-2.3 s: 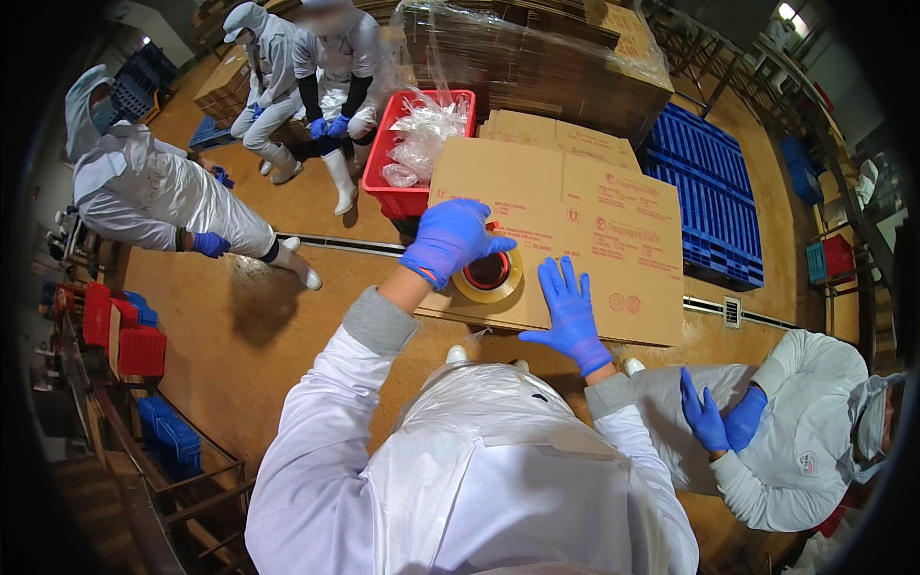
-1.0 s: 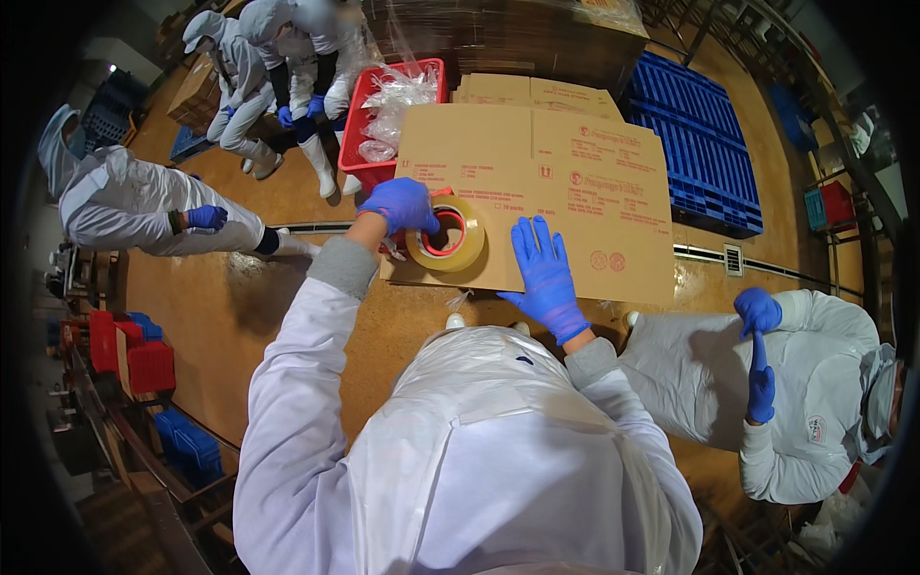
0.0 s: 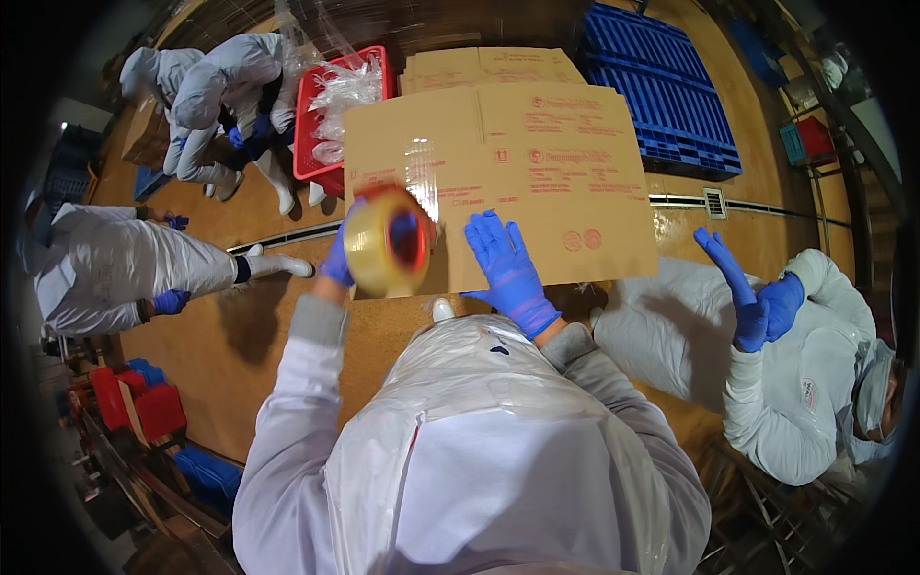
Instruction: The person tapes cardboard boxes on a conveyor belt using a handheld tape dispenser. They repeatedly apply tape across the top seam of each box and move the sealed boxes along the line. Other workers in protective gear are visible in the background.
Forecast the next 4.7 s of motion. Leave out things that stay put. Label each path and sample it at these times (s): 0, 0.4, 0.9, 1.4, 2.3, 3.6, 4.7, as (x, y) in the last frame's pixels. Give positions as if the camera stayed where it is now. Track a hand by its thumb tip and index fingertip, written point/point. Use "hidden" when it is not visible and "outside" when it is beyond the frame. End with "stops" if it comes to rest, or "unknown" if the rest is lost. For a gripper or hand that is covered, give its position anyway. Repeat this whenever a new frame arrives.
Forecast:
red tape dispenser with clear tape roll: (388, 241) (272, 245) (256, 325) (410, 180) (313, 241) (169, 358) (396, 330)
flattened printed cardboard box: (496, 184) (493, 170) (538, 119) (505, 195) (504, 60) stops
flattened printed cardboard box: hidden hidden (461, 274) (461, 274) (461, 274) (450, 201) (483, 228)
left hand: (390, 219)/(401, 206) (269, 228)/(287, 203) (226, 304)/(244, 250) (412, 139)/(432, 136) (312, 210)/(326, 196) (214, 263)/(176, 255) (399, 281)/(417, 270)
right hand: (467, 289)/(471, 228) (470, 270)/(473, 203) (582, 238)/(562, 238) (481, 291)/(474, 236) (471, 220)/(464, 139) (474, 268)/(465, 193) (480, 313)/(466, 263)

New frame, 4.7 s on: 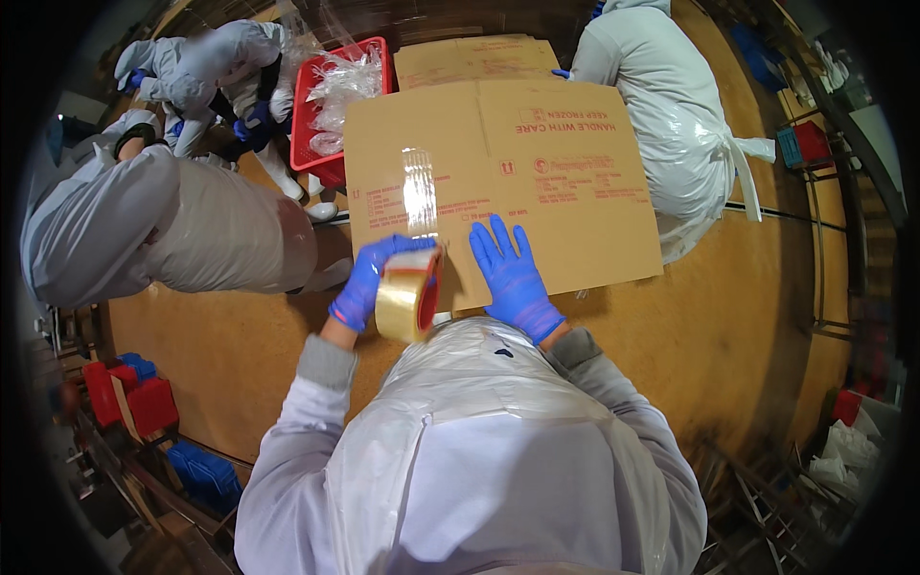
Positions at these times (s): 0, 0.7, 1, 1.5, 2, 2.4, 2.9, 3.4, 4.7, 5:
red tape dispenser with clear tape roll: (408, 295) (266, 272) (328, 276) (405, 239) (363, 249) (186, 307) (376, 217) (417, 286) (402, 190) (415, 284)
flattened printed cardboard box: (500, 190) (482, 137) (468, 68) (468, 68) (468, 68) (468, 68) (468, 68) (468, 68) hidden hidden
flattened printed cardboard box: (496, 187) (496, 187) (496, 187) (496, 187) (496, 187) (633, 77) (502, 189) (491, 72) stops
left hand: (413, 246)/(430, 236) (278, 247)/(291, 220) (327, 246)/(335, 221) (409, 201)/(424, 193) (359, 222)/(353, 205) (195, 282)/(189, 261) (390, 191)/(383, 154) (421, 237)/(435, 228) (410, 159)/(420, 149) (416, 239)/(429, 233)
right hand: (488, 285)/(476, 234) (456, 212)/(447, 144) (469, 291)/(452, 218) (462, 299)/(467, 225) (458, 291)/(459, 217) (662, 163)/(658, 118) (499, 311)/(497, 254) (488, 280)/(478, 226) (475, 279)/(468, 223) (476, 278)/(470, 222)

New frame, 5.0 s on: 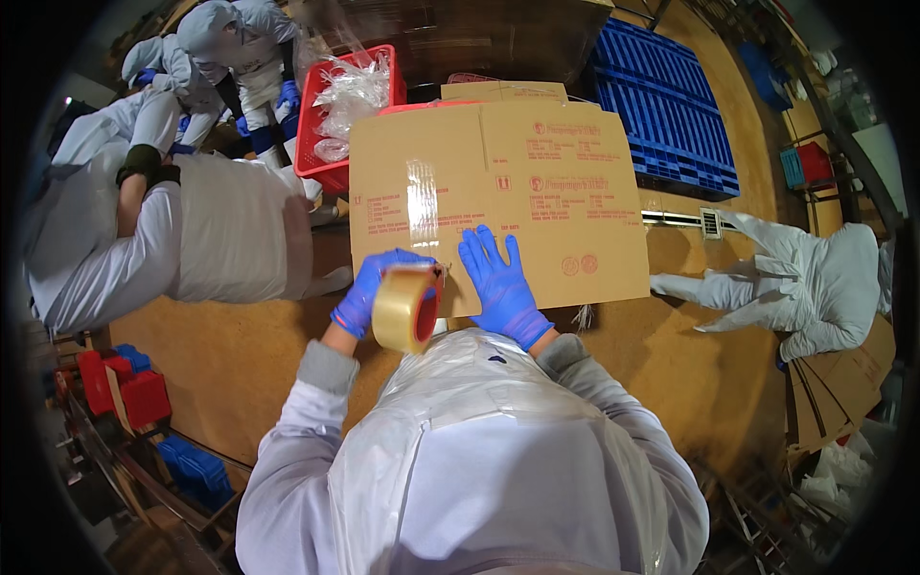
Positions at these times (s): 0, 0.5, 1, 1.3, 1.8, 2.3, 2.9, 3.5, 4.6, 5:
red tape dispenser with clear tape roll: (407, 306) (200, 296) (314, 273) (404, 193) (418, 293) (425, 276) (362, 260) (401, 182) (199, 302) (340, 280)
flattened printed cardboard box: (496, 204) (474, 169) (506, 195) (511, 205) (497, 192) (497, 192) (500, 174) (478, 78) stops
flattened printed cardboard box: hidden (438, 285) (438, 285) (438, 285) (438, 285) (438, 285) (438, 285) (438, 285) (653, 64) (502, 204)
left hand: (409, 260)/(423, 253) (204, 271)/(210, 231) (304, 249)/(311, 228) (418, 170)/(421, 146) (428, 257)/(440, 239) (428, 234)/(445, 236) (382, 237)/(379, 220) (408, 149)/(418, 136) (190, 279)/(202, 246) (349, 248)/(354, 218)
right hand: (470, 302)/(467, 243) (489, 266)/(487, 202) (571, 297)/(553, 303) (493, 317)/(491, 255) (483, 305)/(483, 244) (482, 303)/(486, 245) (483, 262)/(488, 188) (480, 292)/(471, 240) (629, 223)/(642, 192) (541, 306)/(533, 304)

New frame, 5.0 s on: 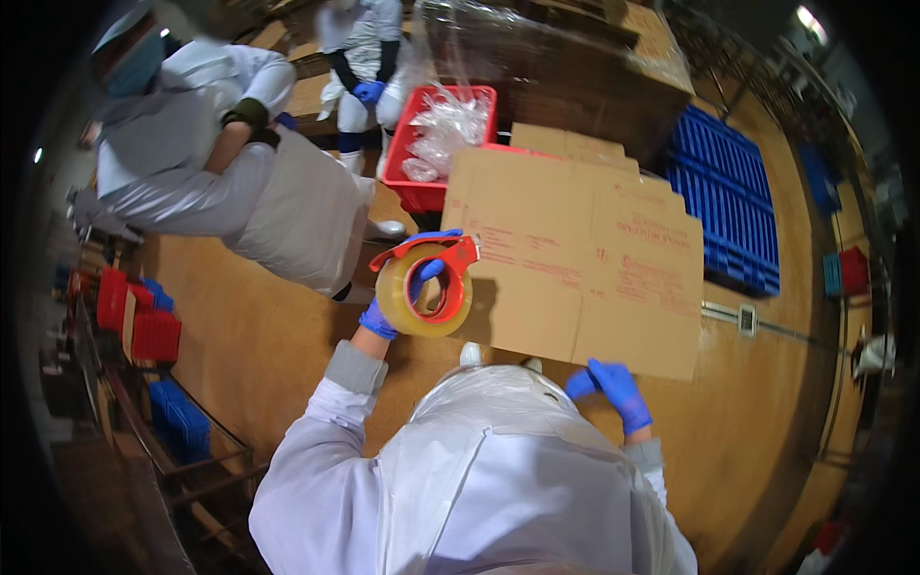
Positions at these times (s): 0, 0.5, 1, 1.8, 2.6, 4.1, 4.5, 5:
red tape dispenser with clear tape roll: (425, 285) (515, 245) (512, 241) (424, 262) (492, 308) (489, 243) (481, 312) (411, 260)
flattened printed cardboard box: (575, 262) (577, 267) (576, 261) (579, 208) (580, 145) (580, 145) (580, 145) hidden
flattened printed cardboard box: (512, 246) (512, 246) (512, 246) (512, 246) (512, 246) (571, 260) (572, 257) (584, 159)
left hand: (444, 259)/(452, 236) (528, 217)/(540, 217) (524, 216)/(537, 214) (444, 244)/(457, 232) (504, 272)/(519, 275) (498, 223)/(507, 210) (494, 298)/(499, 287) (423, 236)/(441, 230)
right hand: (584, 360)/(576, 358) (534, 354)/(547, 295) (529, 350)/(548, 293) (551, 278)/(563, 217) (534, 336)/(542, 286) (541, 354)/(540, 299) (535, 351)/(542, 300) (545, 275)/(556, 215)

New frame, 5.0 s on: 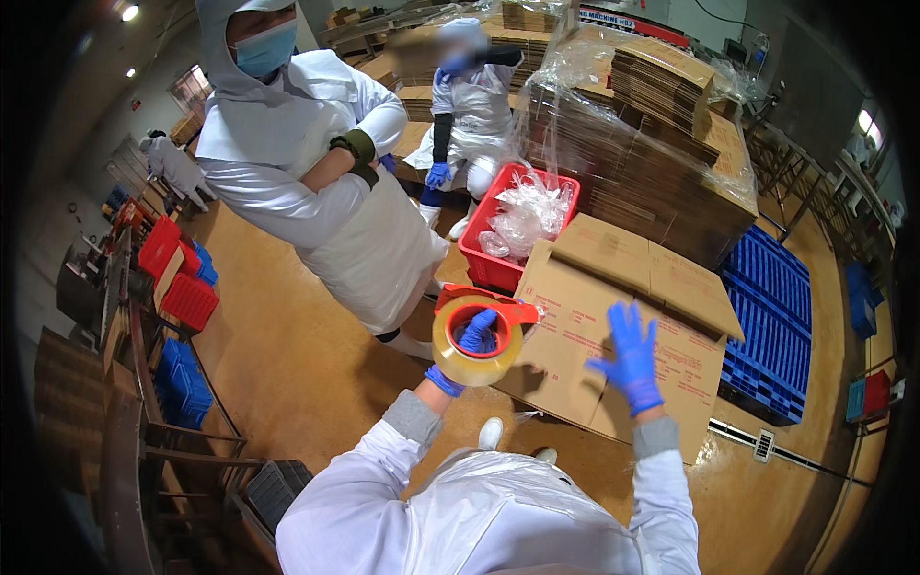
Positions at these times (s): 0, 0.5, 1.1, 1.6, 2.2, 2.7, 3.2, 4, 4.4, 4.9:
red tape dispenser with clear tape roll: (477, 333) (557, 335) (520, 374) (363, 285) (545, 340) (556, 330) (515, 359) (551, 318) (512, 403) (330, 283)
flattened printed cardboard box: (611, 359) (611, 359) (611, 359) (717, 331) (604, 369) (603, 367) (636, 257) stops
flattened printed cardboard box: hidden hidden hidden (608, 362) (608, 362) (608, 362) (608, 362) (608, 362) (608, 362) (621, 288)
left hand: (494, 315)/(511, 313) (573, 316)/(584, 315) (511, 348)/(523, 340) (361, 256)/(396, 234) (562, 318)/(572, 319) (570, 309)/(582, 300) (519, 377)/(523, 360) (564, 302)/(574, 292) (534, 390)/(541, 386) (399, 258)/(390, 232)
right hand: (589, 374)/(612, 322) (554, 434)/(582, 387) (544, 432)/(575, 385) (716, 409)/(710, 389) (557, 443)/(566, 395) (551, 438)/(575, 395) (549, 434)/(572, 395) (551, 433)/(569, 387) (549, 431)/(570, 386) (621, 386)/(653, 346)

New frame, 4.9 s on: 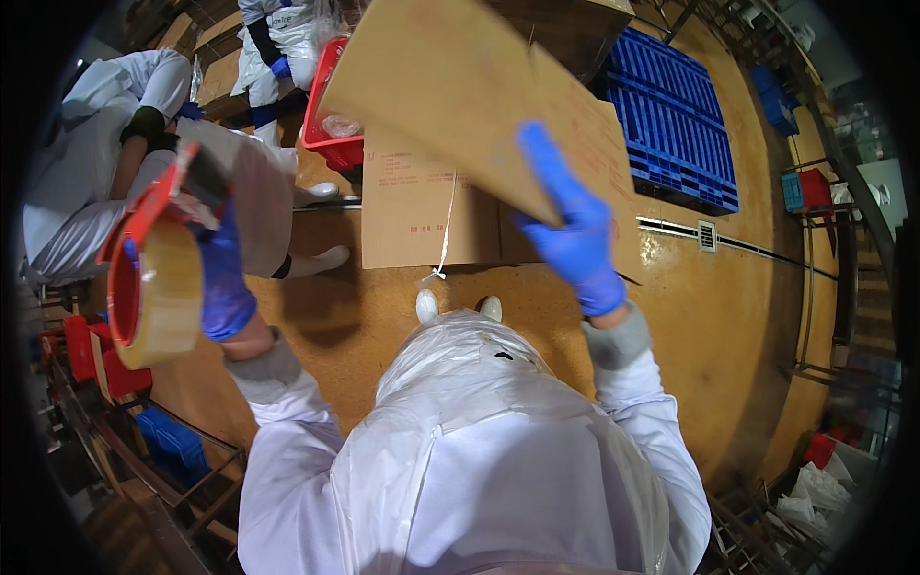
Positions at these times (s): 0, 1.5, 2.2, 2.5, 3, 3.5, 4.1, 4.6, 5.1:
red tape dispenser with clear tape roll: (155, 280) (404, 225) (159, 224) (135, 321) (159, 543) (283, 259) (282, 316) (245, 351) (251, 317)
flattened printed cardboard box: (482, 108) (513, 203) (501, 189) (501, 189) (501, 189) (511, 190) (504, 184) (504, 184) (464, 140)
thin white plastic strap: (448, 227) (448, 227) (448, 227) (448, 227) (448, 227) (448, 227) (432, 189) (438, 178) (303, 155)
left hand: (207, 203)/(181, 185) (410, 221)/(413, 201) (155, 211)/(147, 209) unknown
right hand: (519, 221)/(541, 162) (490, 272)/(502, 214) (643, 264)/(664, 253) (645, 266)/(670, 247) (637, 235)/(672, 197) (501, 294)/(485, 244) (399, 180)/(406, 182) (435, 138)/(453, 132) (291, 159)/(295, 166)

